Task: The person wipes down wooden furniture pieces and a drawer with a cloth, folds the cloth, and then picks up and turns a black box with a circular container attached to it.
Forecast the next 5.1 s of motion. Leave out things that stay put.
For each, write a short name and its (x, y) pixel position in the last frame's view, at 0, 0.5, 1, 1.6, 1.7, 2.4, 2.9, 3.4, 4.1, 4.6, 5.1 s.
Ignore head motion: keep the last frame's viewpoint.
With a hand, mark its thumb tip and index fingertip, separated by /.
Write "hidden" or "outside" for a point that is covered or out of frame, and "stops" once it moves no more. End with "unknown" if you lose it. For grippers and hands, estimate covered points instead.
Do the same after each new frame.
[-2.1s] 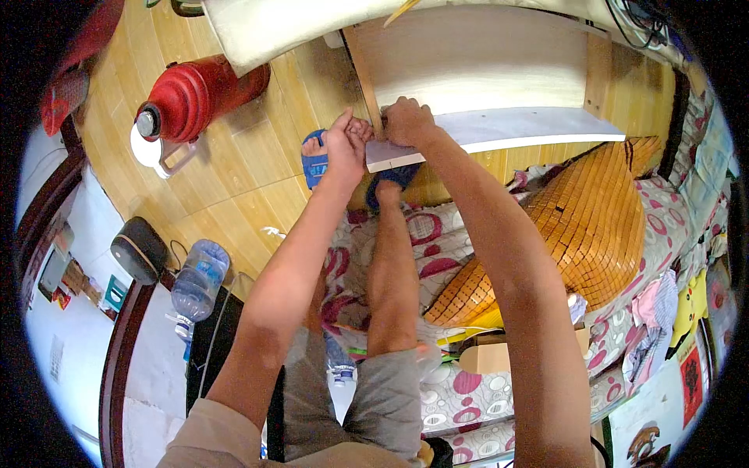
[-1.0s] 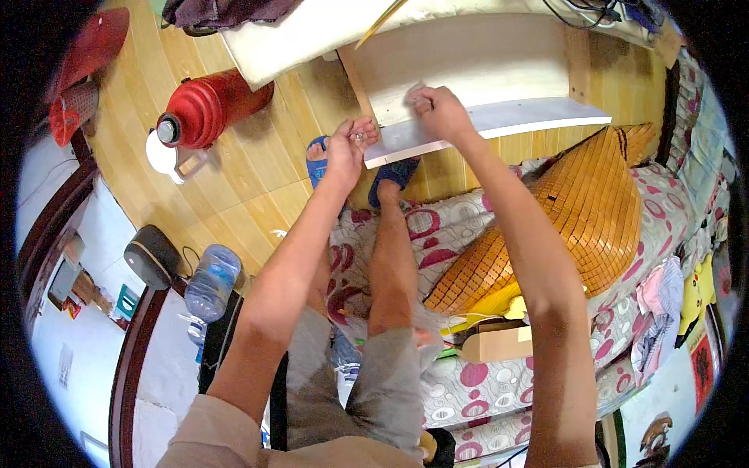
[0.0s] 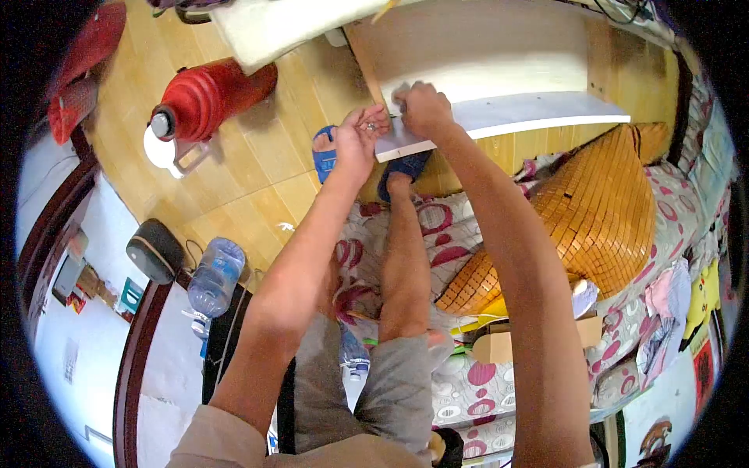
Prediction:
small grey-brown cloth: (401, 96) (392, 112) (382, 127) (406, 44) (384, 49) (377, 36) (386, 37) (402, 89) (411, 85) (395, 112) (397, 126)
left hand: (359, 105)/(378, 105) (354, 102)/(375, 100) (358, 103)/(375, 102) (345, 86)/(343, 105) (339, 84)/(339, 102) (344, 90)/(344, 108) (352, 95)/(352, 112) (349, 96)/(349, 116) (353, 96)/(353, 114) (351, 99)/(359, 110) (343, 110)/(367, 111)
right hand: (403, 110)/(403, 102) (392, 113)/(400, 107) (386, 127)/(392, 123) (393, 35)/(390, 36) (371, 27)/(371, 28) (370, 39)/(371, 27) (380, 31)/(367, 21) (399, 95)/(398, 94) (410, 89)/(408, 75) (394, 108)/(403, 103) (399, 126)/(396, 110)

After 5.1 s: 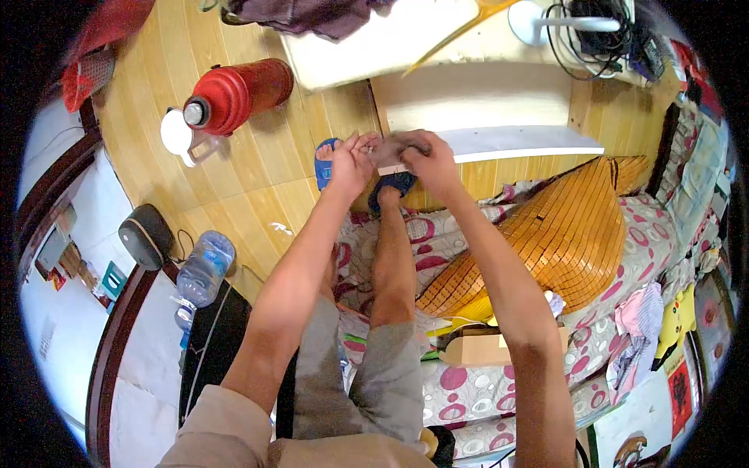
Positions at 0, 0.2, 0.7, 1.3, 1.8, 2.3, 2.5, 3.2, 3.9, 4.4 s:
small grey-brown cloth: (399, 147) (422, 146) (295, 405) (71, 400) hidden hidden hidden hidden hidden (83, 421)
small bits of debris: hidden hidden (212, 334) (56, 368) hidden hidden hidden hidden hidden hidden
left hand: (355, 128)/(374, 132) (343, 131)/(363, 134) (164, 286)/(181, 309) unknown
right hand: (401, 148)/(399, 134) (419, 150)/(420, 140) (264, 409)/(285, 373) unknown

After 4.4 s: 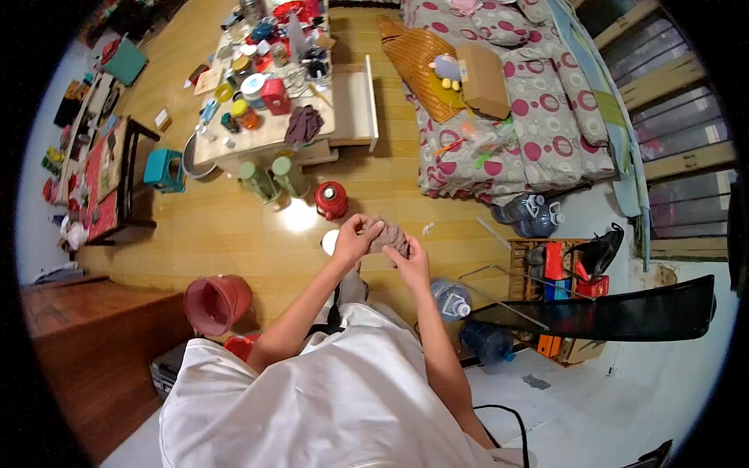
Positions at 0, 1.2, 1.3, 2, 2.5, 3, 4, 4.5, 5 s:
small grey-brown cloth: (387, 236) (382, 90) (375, 88) (359, 119) (364, 94) (366, 123) (364, 111) (363, 74) (336, 118)
left hand: (381, 221)/(374, 222) (376, 81)/(372, 83) (370, 82)/(366, 85) (362, 116)/(358, 119) (365, 94)/(364, 94) (368, 121)/(368, 123) (366, 108)/(367, 113) (364, 71)/(364, 75) (337, 114)/(338, 116)
right hand: (386, 243)/(392, 233) (386, 87)/(383, 88) (378, 85)/(378, 86) (362, 84)/(357, 83) (369, 87)/(369, 82) (372, 91)/(374, 89) stops

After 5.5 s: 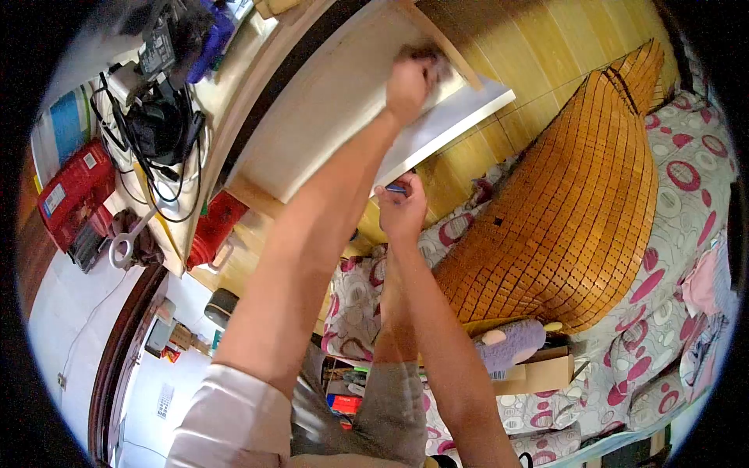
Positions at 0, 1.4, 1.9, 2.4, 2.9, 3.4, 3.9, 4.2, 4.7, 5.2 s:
small grey-brown cloth: (426, 64) (306, 215) (278, 246) (256, 230) (309, 248) (283, 218) (283, 187) (259, 213) (258, 206) (282, 172)
white-fronted wooden drawer: (357, 123) (336, 158) (310, 154) (286, 158) (284, 196) (264, 197) (279, 172) (266, 184) (266, 177) (263, 176)
left hand: (434, 77)/(433, 72) (300, 227)/(304, 216) (281, 255)/(270, 236) (266, 243)/(251, 227) (276, 256)/(275, 238) (254, 237)/(246, 227) (254, 221)/(254, 211) (241, 227)/(244, 230) (241, 224)/(233, 220) (238, 222)/(231, 219)
right hand: (379, 186)/(393, 178) (373, 188)/(390, 180) (309, 202)/(345, 183) (271, 201)/(287, 175) (314, 245)/(317, 231) (283, 221)/(299, 210) (279, 187)/(289, 178) (253, 215)/(261, 208) (256, 206)/(260, 202) (277, 174)/(282, 173)

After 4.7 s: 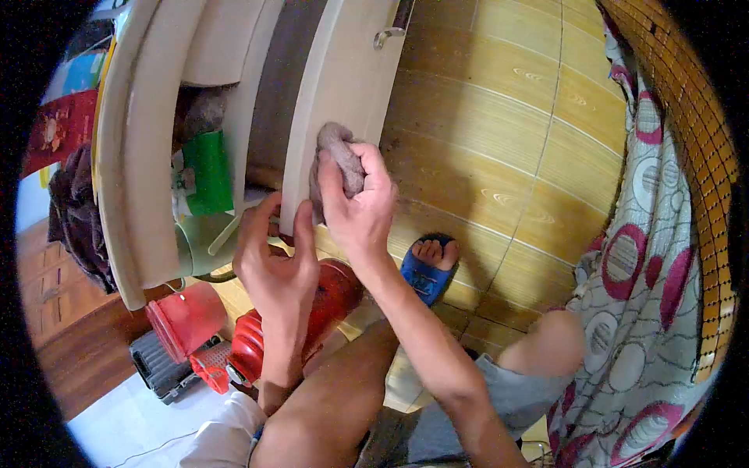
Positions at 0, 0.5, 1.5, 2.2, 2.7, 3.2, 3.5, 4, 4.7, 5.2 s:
small grey-brown cloth: (336, 161) (361, 77) (347, 172) (343, 166) (346, 153) (408, 5) (372, 13) (337, 32) (289, 99) (277, 73)
white-fronted wooden drawer: (334, 88) (329, 93) (320, 86) (333, 62) (338, 38) (342, 32) (318, 49) (301, 71) (300, 51) (300, 51)
left hand: (300, 205)/(279, 194) (292, 203)/(273, 189) (287, 197)/(263, 191) (277, 194)/(260, 192) (279, 187)/(259, 182) (315, 208)/(299, 193) (279, 191)/(261, 184) (261, 190)/(255, 184) (259, 202)/(264, 204) (253, 192)/(250, 208)
right hand: (328, 155)/(338, 152) (353, 79)/(364, 87) (341, 163)/(349, 155) (335, 157)/(351, 140) (345, 138)/(368, 114) outside outside (333, 28)/(351, 19) (279, 96)/(295, 86) (266, 77)/(274, 65)

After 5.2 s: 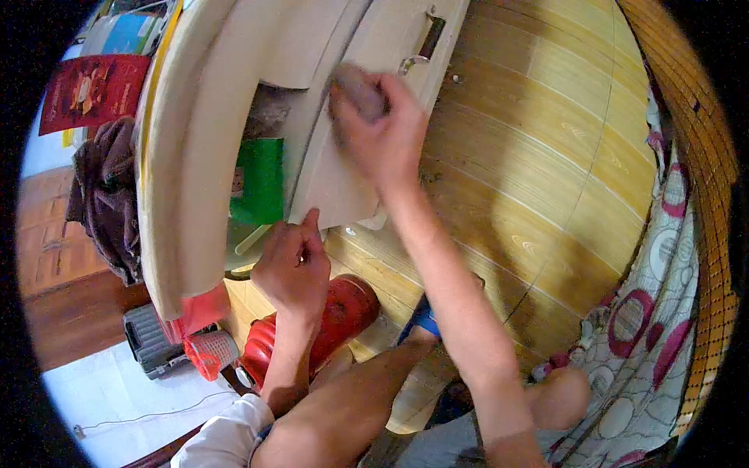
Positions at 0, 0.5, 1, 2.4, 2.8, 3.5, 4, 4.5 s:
small grey-brown cloth: (357, 94) (336, 109) (329, 152) (294, 221) (317, 210) (337, 161) (359, 112) (353, 169)
left hand: (310, 212)/(305, 228) (307, 220)/(277, 198) (308, 230)/(279, 200) (282, 251)/(273, 220) (304, 228)/(302, 200) (304, 198)/(306, 162) (347, 218)/(362, 181) (408, 186)/(413, 163)
right hand: (345, 95)/(354, 84) (324, 117)/(339, 95) (319, 157)/(330, 138) (299, 239)/(294, 203) (337, 237)/(323, 202) (354, 173)/(356, 164) (362, 119)/(377, 114) (386, 190)/(375, 180)

